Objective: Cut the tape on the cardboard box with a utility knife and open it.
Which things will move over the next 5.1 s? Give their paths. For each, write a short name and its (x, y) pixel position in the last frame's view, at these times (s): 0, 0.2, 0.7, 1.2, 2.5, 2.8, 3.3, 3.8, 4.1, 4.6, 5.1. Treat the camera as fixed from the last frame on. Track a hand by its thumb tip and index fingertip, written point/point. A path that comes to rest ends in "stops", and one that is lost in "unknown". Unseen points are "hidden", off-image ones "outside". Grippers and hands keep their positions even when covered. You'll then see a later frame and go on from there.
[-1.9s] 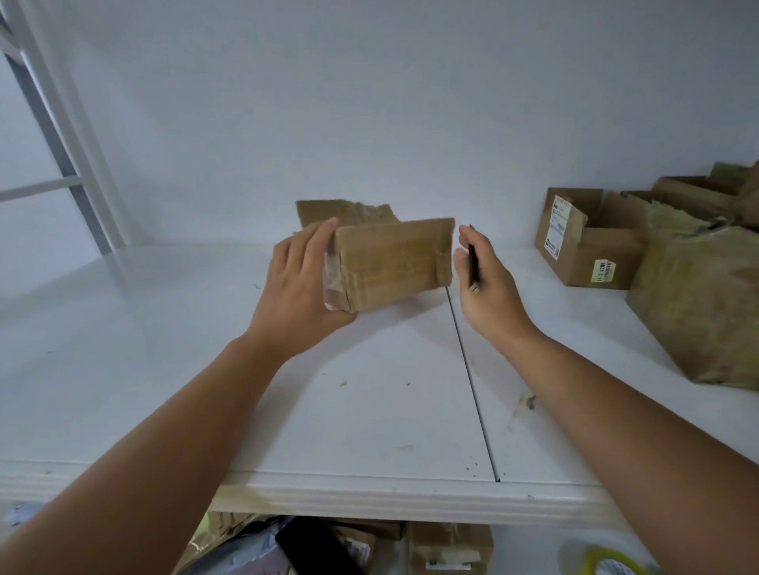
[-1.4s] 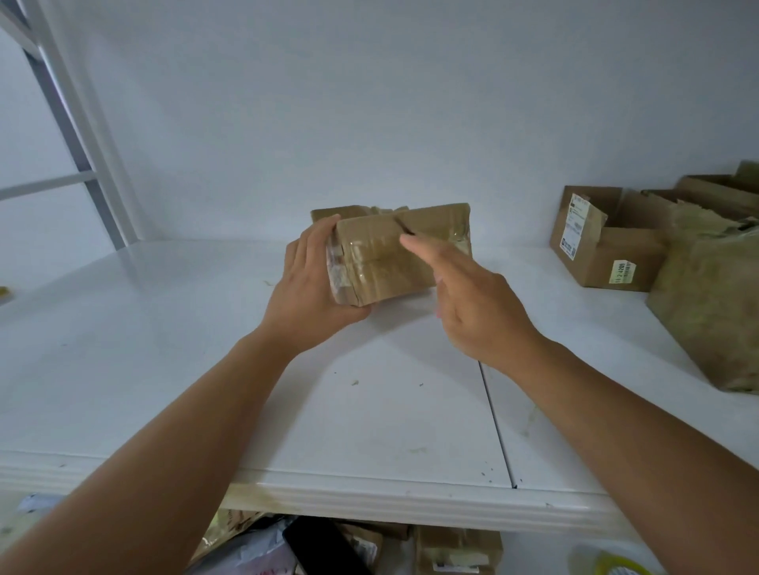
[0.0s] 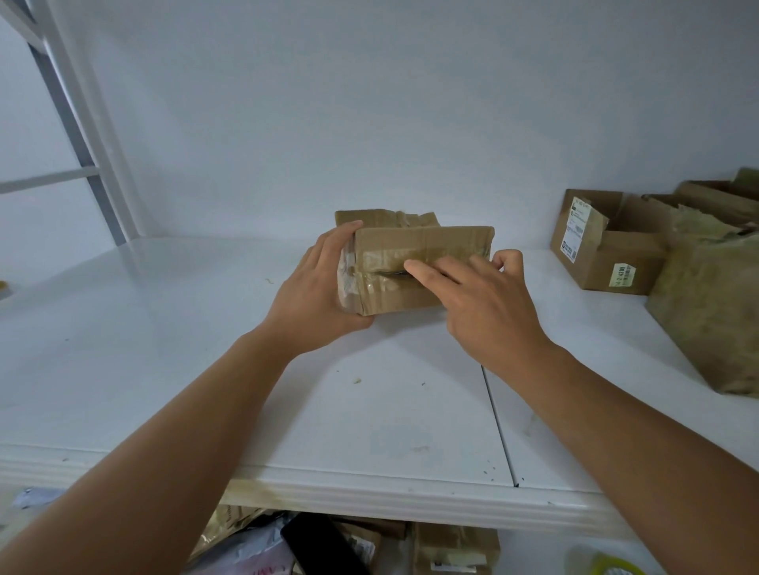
small brown cardboard box: (413, 263) (414, 263) (412, 262) (393, 259) (401, 263) (402, 266) (397, 263) (391, 267) (408, 272) (405, 271) (405, 264)
black utility knife: (401, 272) (407, 271) (424, 265) (454, 260) (460, 272) (461, 269) (450, 275) (444, 281) (481, 264) (470, 273) (475, 273)
left hand: (374, 316)/(357, 221) (372, 316)/(356, 222) (364, 314)/(347, 221) (349, 316)/(344, 217) (358, 269)/(335, 227) (361, 274)/(332, 228) (361, 274)/(335, 235) (367, 265)/(345, 241) (374, 324)/(368, 244) (386, 296)/(344, 255) (333, 264)/(333, 225)
right hand: (470, 290)/(420, 259) (478, 293)/(426, 259) (496, 291)/(449, 258) (510, 286)/(469, 251) (447, 271)/(473, 247) (450, 272)/(473, 249) (436, 277)/(463, 244) (420, 280)/(461, 222) (453, 253)/(470, 234) (436, 256)/(449, 257) (445, 263)/(470, 230)

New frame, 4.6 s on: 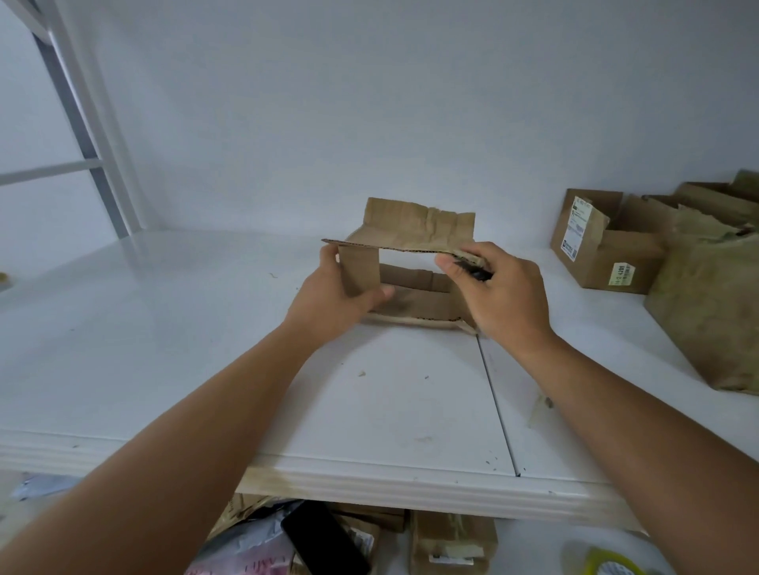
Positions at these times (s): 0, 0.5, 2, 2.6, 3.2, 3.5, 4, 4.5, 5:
small brown cardboard box: (410, 267) (410, 260) (394, 267) (400, 273) (395, 273) (404, 273) (381, 269) (380, 276) (390, 296)
black utility knife: (474, 269) (479, 269) (453, 290) (451, 300) (448, 302) (450, 303) (449, 302) (451, 321) (452, 313)
left hand: (391, 291)/(349, 251) (340, 258)/(339, 220) (327, 225)/(329, 232) (335, 224)/(333, 232) (333, 223)/(332, 233) (350, 229)/(347, 235) (303, 219)/(306, 225) (299, 248)/(291, 271) (361, 292)/(338, 313)
right hand: (442, 251)/(454, 253) (449, 259)/(475, 227) (418, 311)/(446, 237) (421, 328)/(449, 233) (418, 323)/(442, 227) (426, 331)/(465, 245) (420, 308)/(436, 254) (424, 331)/(426, 275) (428, 313)/(432, 308)

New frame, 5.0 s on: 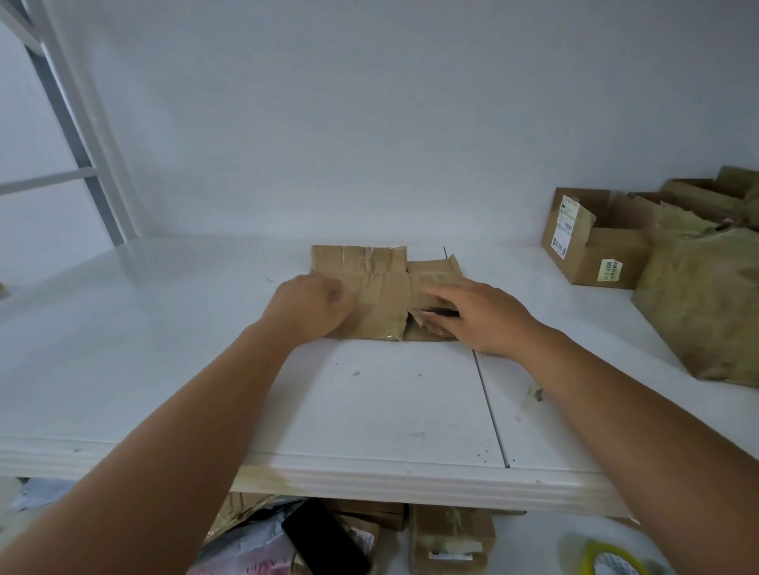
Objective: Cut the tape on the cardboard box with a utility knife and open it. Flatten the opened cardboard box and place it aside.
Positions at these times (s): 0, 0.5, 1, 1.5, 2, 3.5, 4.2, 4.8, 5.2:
small brown cardboard box: (382, 296) (366, 317) (315, 332) (218, 323) (217, 335) (159, 251) stops
black utility knife: (444, 312) (446, 319) (397, 315) (275, 299) (248, 313) (256, 308) (370, 285) (554, 300) (620, 332)
left hand: (355, 293)/(332, 315) (378, 326)/(367, 282) (329, 349)/(315, 309) (189, 363)/(198, 326) (184, 378)/(200, 334) (169, 274)/(138, 247) (129, 251)/(88, 179) (380, 253)/(330, 173) (554, 291)/(509, 230)
right hand: (419, 313)/(424, 308) (423, 338)/(414, 305) (379, 315)/(384, 325) (260, 299)/(265, 295) (217, 317)/(241, 293) (236, 313)/(272, 291) (348, 283)/(366, 224) (524, 276)/(523, 229) (602, 323)/(586, 302)

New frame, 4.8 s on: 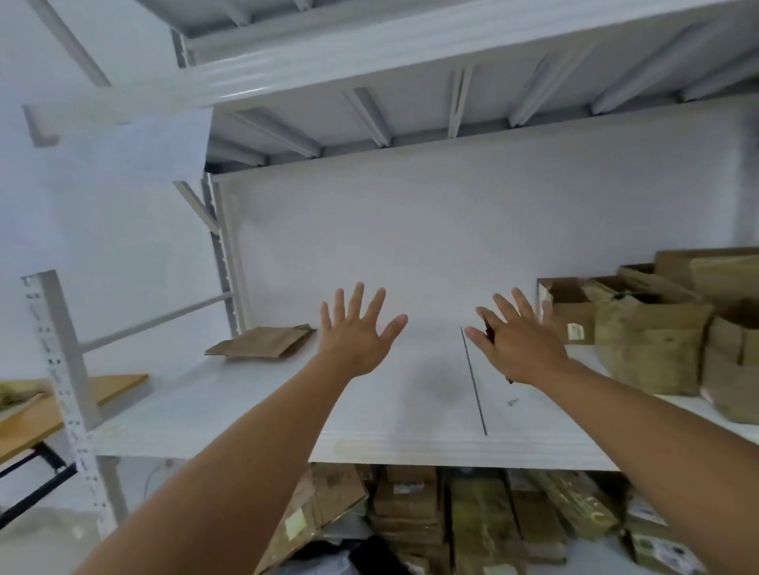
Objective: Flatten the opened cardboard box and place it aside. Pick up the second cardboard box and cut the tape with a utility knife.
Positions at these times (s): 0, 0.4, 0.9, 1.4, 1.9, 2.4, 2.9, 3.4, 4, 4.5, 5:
black utility knife: (493, 339) (550, 361) (585, 367) (635, 339) (712, 368) (618, 359) (456, 372) (452, 344) (473, 333) (445, 317) (427, 328)
cardboard box covered in yellowish tape: (650, 341) (650, 341) (650, 341) (650, 341) (657, 344) (581, 346) (430, 343) (421, 345) (430, 338) (422, 330) (420, 330)
left hand: (402, 320)/(379, 289) (499, 337)/(478, 308) (542, 334)/(520, 309) (575, 340)/(549, 309) (667, 349)/(652, 288) (567, 342)/(538, 322) (411, 359)/(375, 332) (421, 375)/(399, 324) (423, 361)/(393, 308) (412, 358)/(380, 305) (413, 357)/(380, 303)
right hand: (470, 326)/(477, 306) (533, 354)/(534, 347) (567, 352)/(583, 376) (617, 333)/(625, 309) (708, 367)/(720, 327) (612, 356)/(625, 313) (453, 365)/(448, 332) (455, 336)/(448, 320) (460, 330)/(473, 334) (450, 325)/(451, 315) (443, 332)/(420, 321)

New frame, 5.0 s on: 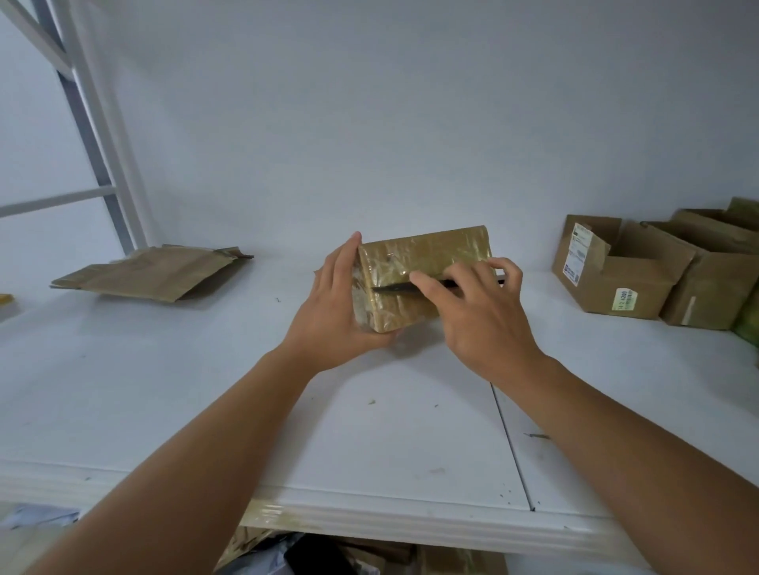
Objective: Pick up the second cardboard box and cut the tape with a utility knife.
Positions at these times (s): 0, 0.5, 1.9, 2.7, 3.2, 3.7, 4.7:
black utility knife: (433, 285) (428, 258) (447, 313) (449, 323) (442, 321) (441, 324) (441, 340)
cardboard box covered in yellowish tape: (413, 279) (371, 276) (366, 281) (370, 277) (366, 275) (365, 275) (351, 260)
left hand: (405, 333)/(354, 231) (400, 313)/(362, 224) (396, 313)/(371, 232) (401, 307)/(375, 234) (401, 302)/(371, 231) (403, 300)/(369, 231) (387, 283)/(335, 218)
right hand: (460, 294)/(422, 271) (454, 311)/(419, 262) (429, 295)/(427, 261) (433, 296)/(427, 275) (425, 296)/(422, 269) (427, 300)/(424, 278) (432, 319)/(421, 291)

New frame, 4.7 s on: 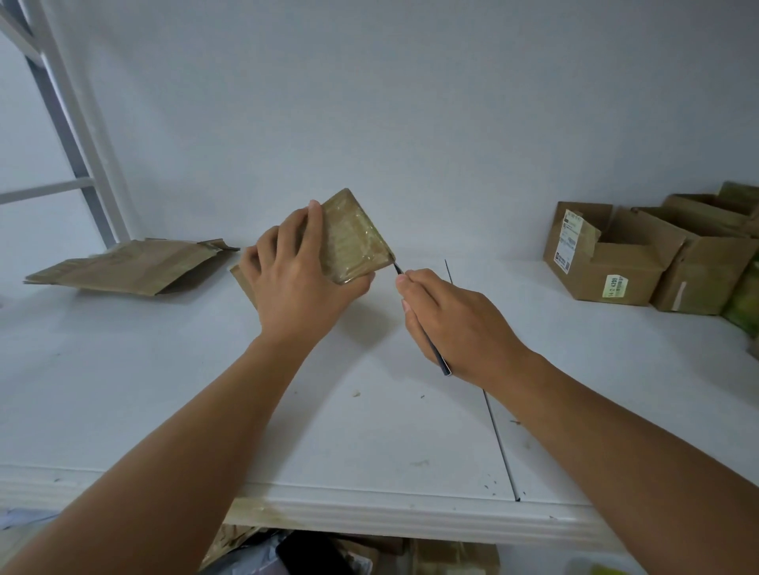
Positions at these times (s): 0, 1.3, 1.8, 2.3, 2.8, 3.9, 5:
black utility knife: (426, 330) (453, 298) (432, 305) (429, 307) (419, 319) (429, 335) (442, 330)
cardboard box covered in yellowish tape: (332, 249) (363, 274) (347, 268) (344, 270) (346, 269) (345, 266) (336, 262)
left hand: (370, 273)/(315, 206) (396, 307)/(401, 255) (384, 296)/(356, 229) (379, 291)/(359, 229) (380, 291)/(364, 231) (380, 289)/(352, 228) (366, 295)/(329, 225)
right hand: (417, 309)/(405, 280) (420, 283)/(428, 277) (416, 284)/(416, 257) (414, 280)/(417, 257) (416, 283)/(414, 258) (426, 299)/(415, 279) (427, 302)/(422, 286)

